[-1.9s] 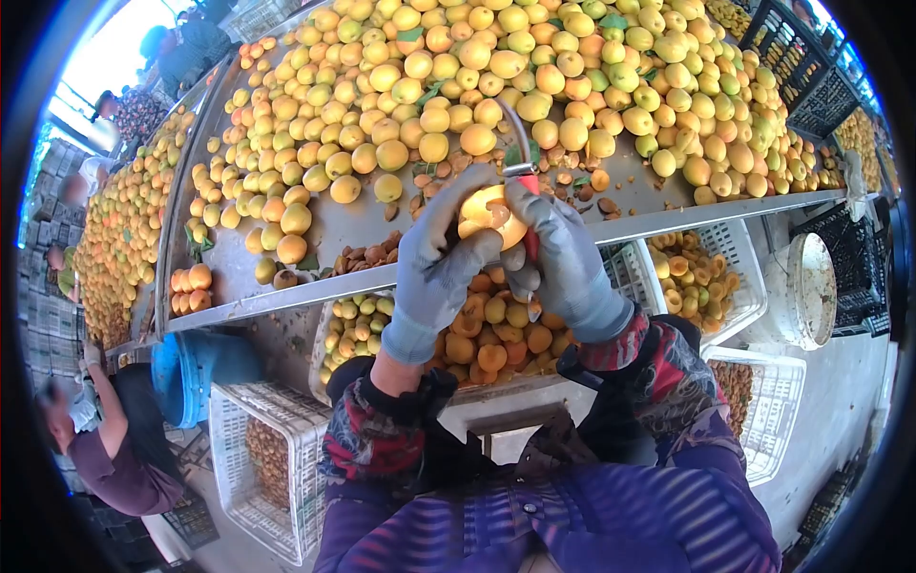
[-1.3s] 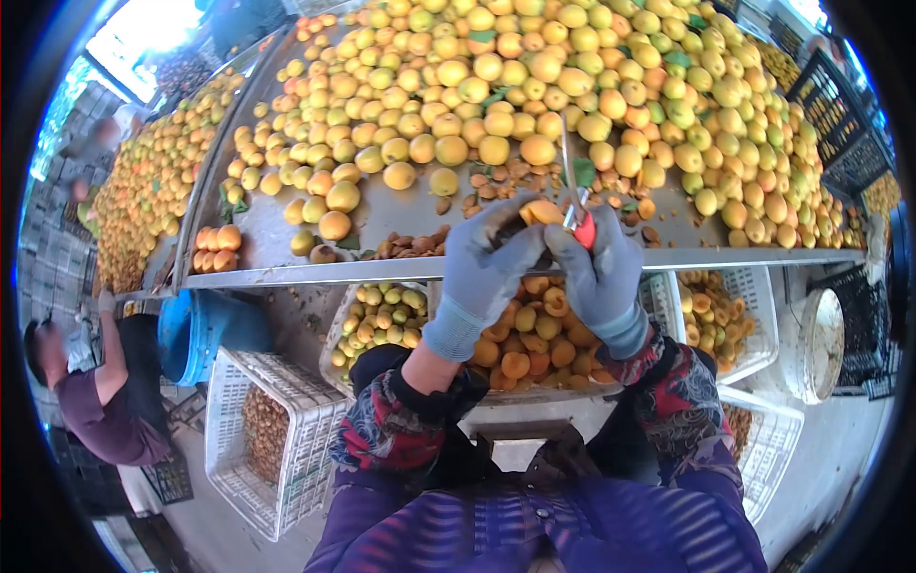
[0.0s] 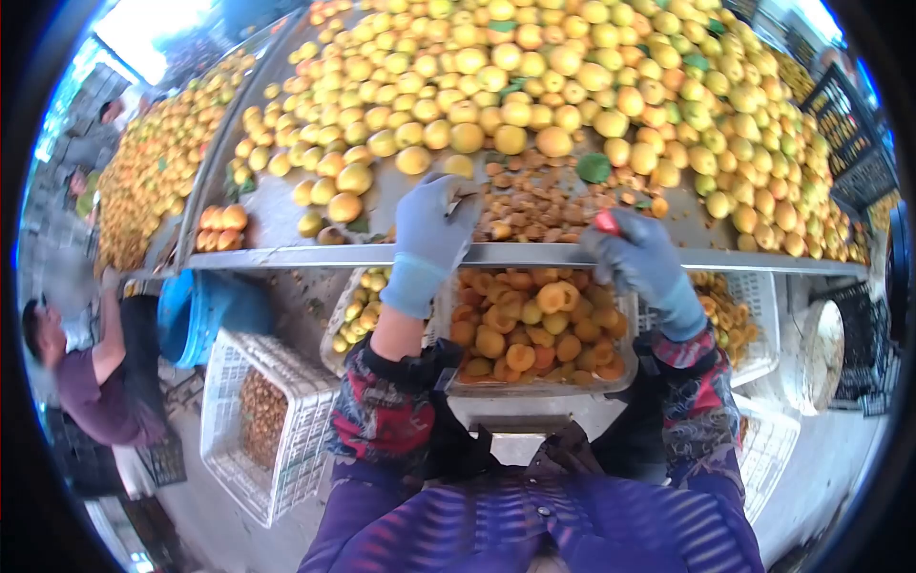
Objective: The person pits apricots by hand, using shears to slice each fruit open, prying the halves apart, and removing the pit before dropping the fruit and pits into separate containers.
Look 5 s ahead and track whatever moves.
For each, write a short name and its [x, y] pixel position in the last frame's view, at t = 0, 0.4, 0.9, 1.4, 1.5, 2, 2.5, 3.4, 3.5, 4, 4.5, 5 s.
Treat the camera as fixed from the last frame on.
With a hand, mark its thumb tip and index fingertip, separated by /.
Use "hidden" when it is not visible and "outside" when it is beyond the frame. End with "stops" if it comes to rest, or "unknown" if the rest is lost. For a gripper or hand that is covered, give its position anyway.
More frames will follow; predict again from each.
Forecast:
red-handled curved pitting knife: [603, 219] [603, 204] [584, 194] [574, 211] [571, 214] [570, 216] [567, 200] [583, 175] [568, 197] [557, 206] [562, 207] [554, 203]
yellow-orange apricot: [345, 206] [344, 205] [410, 168] [510, 177] [515, 181] [514, 182] [522, 190] [506, 163] [512, 167] stops
left hand: [475, 203]/[471, 191] [348, 201]/[334, 192] [393, 181]/[411, 141] [490, 189]/[514, 143] [503, 191]/[523, 142] [504, 197]/[526, 146] [528, 206]/[542, 163] [504, 168]/[517, 131] [509, 172]/[524, 132] [509, 179]/[530, 135] [507, 180]/[530, 138] [528, 176]/[528, 131]
right hand: [594, 240]/[583, 246] [594, 215]/[587, 228] [583, 207]/[570, 222] [580, 221]/[559, 244] [580, 223]/[553, 247] [575, 226]/[547, 249] [570, 212]/[546, 233] [576, 194]/[576, 217] [564, 213]/[566, 234] [553, 220]/[554, 235] [555, 223]/[551, 238] [544, 219]/[544, 231]

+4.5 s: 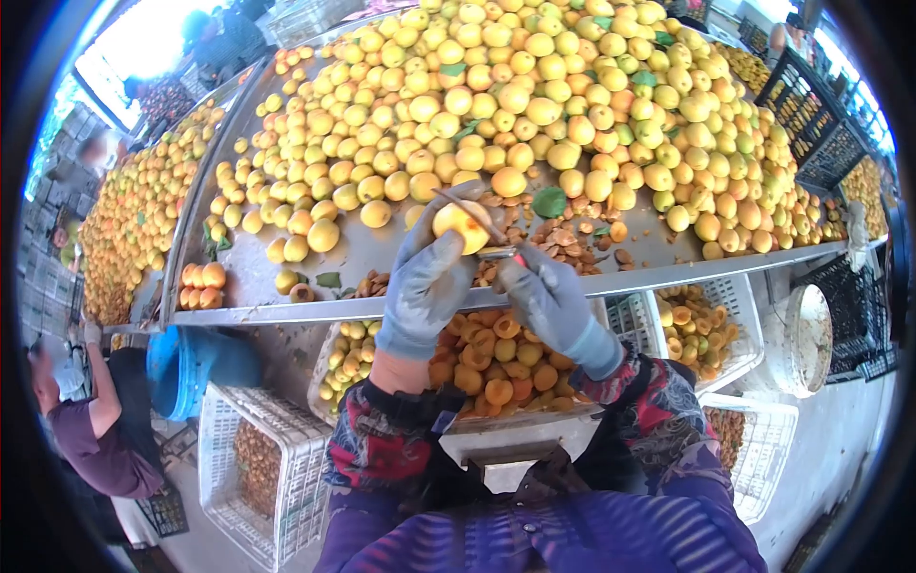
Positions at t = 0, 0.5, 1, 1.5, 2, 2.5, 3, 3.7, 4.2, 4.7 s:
red-handled curved pitting knife: [511, 252] [503, 249] [501, 254] [500, 252] [499, 254] [502, 256] [537, 229] [511, 256] [566, 211] [551, 216]
yellow-orange apricot: [461, 226] [463, 222] [465, 215] [456, 209] [447, 210] [454, 212] [444, 213] [507, 274] [534, 251] [529, 257]
left hand: [451, 239]/[473, 192] [471, 232]/[472, 184] [434, 211]/[465, 202] [432, 200]/[461, 200] [425, 202]/[449, 192] [438, 202]/[457, 200] [418, 200]/[447, 197] [474, 241]/[512, 257] [520, 262]/[522, 241] [528, 262]/[519, 233]
right hand: [505, 269]/[504, 282] [494, 267]/[498, 276] [488, 272]/[504, 272] [486, 272]/[508, 271] [489, 273]/[510, 270] [491, 273]/[513, 270] [520, 259]/[517, 259] [504, 288]/[518, 256] [561, 229]/[536, 250] [538, 243]/[532, 243]

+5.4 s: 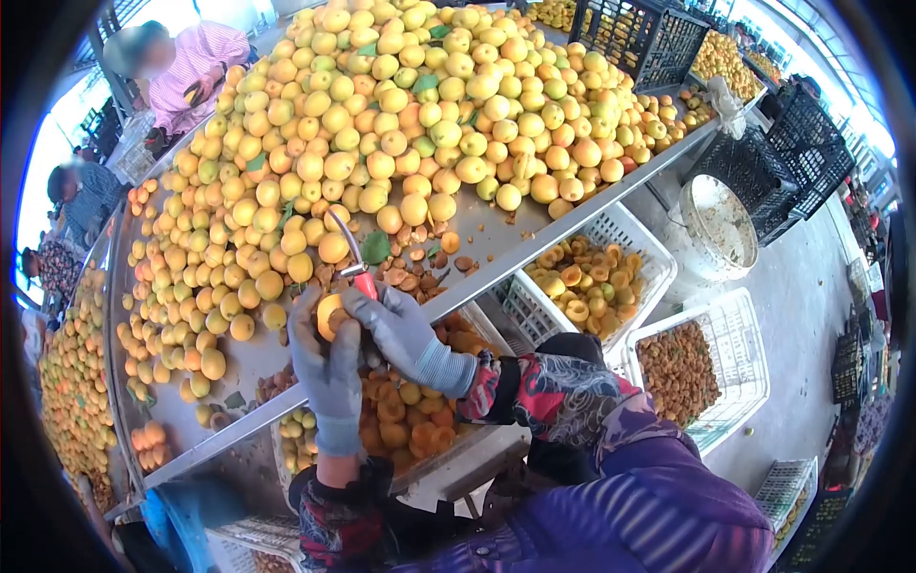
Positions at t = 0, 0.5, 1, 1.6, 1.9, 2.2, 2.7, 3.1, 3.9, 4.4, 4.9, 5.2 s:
red-handled curved pitting knife: [359, 271] [340, 280] [342, 274] [353, 268] [339, 277] [356, 313] [356, 272] [351, 282] [317, 324] [313, 312] [317, 305] [321, 298]
yellow apricot: [213, 362] [213, 362] [213, 362] [213, 362] [213, 362] [213, 362] [213, 362] [212, 361] [256, 321] [285, 317] [295, 317] [298, 306]
left hand: [342, 325]/[320, 297] [362, 347]/[325, 293] [348, 338]/[321, 298] [352, 318]/[331, 301] [297, 307]/[307, 311] [310, 323]/[297, 306] [255, 331]/[235, 315] [219, 358]/[197, 351] [251, 346]/[241, 293] [293, 334]/[283, 293] [306, 330]/[294, 298] [311, 315]/[295, 288]
right hand: [350, 300]/[346, 321] [341, 307]/[337, 322] [338, 296]/[339, 305] [340, 291]/[347, 297] [338, 301]/[338, 305] [358, 332]/[372, 339] [352, 293]/[362, 305] [350, 304]/[362, 318] [323, 330]/[330, 353] [317, 323]/[332, 344] [323, 316]/[325, 340] [322, 313]/[340, 310]

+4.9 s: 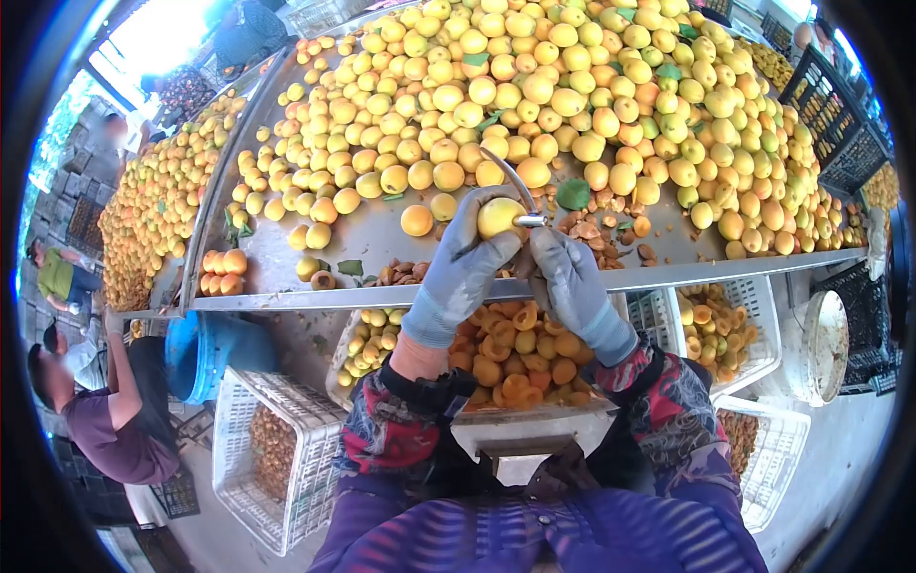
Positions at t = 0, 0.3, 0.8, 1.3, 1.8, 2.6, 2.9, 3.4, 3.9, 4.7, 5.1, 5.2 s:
red-handled curved pitting knife: [535, 221] [534, 216] [535, 232] [535, 234] [527, 233] [530, 232] [527, 236] [530, 234] [527, 239] [570, 203] [585, 184] [578, 186]
yellow apricot: [502, 221] [503, 211] [497, 206] [495, 207] [498, 200] [493, 201] [488, 205] [489, 200] [485, 196] [540, 240] [537, 227] [537, 237]
left hand: [517, 239]/[513, 202] [520, 227]/[510, 193] [501, 219]/[500, 173] [500, 222]/[502, 176] [477, 202]/[501, 181] [504, 219]/[494, 177] [509, 219]/[493, 175] [495, 214]/[486, 178] [496, 213]/[478, 162] [528, 229]/[545, 214] [485, 202]/[536, 218] [501, 211]/[534, 215]
right hand: [541, 235]/[520, 258] [531, 231]/[544, 237] [544, 244]/[533, 269] [540, 248]/[530, 261] [523, 248]/[528, 256] [530, 252]/[528, 264] [525, 254]/[530, 270] [522, 255]/[534, 264] [533, 255]/[529, 278] [543, 228]/[542, 220] [577, 209]/[549, 226] [582, 208]/[552, 235]

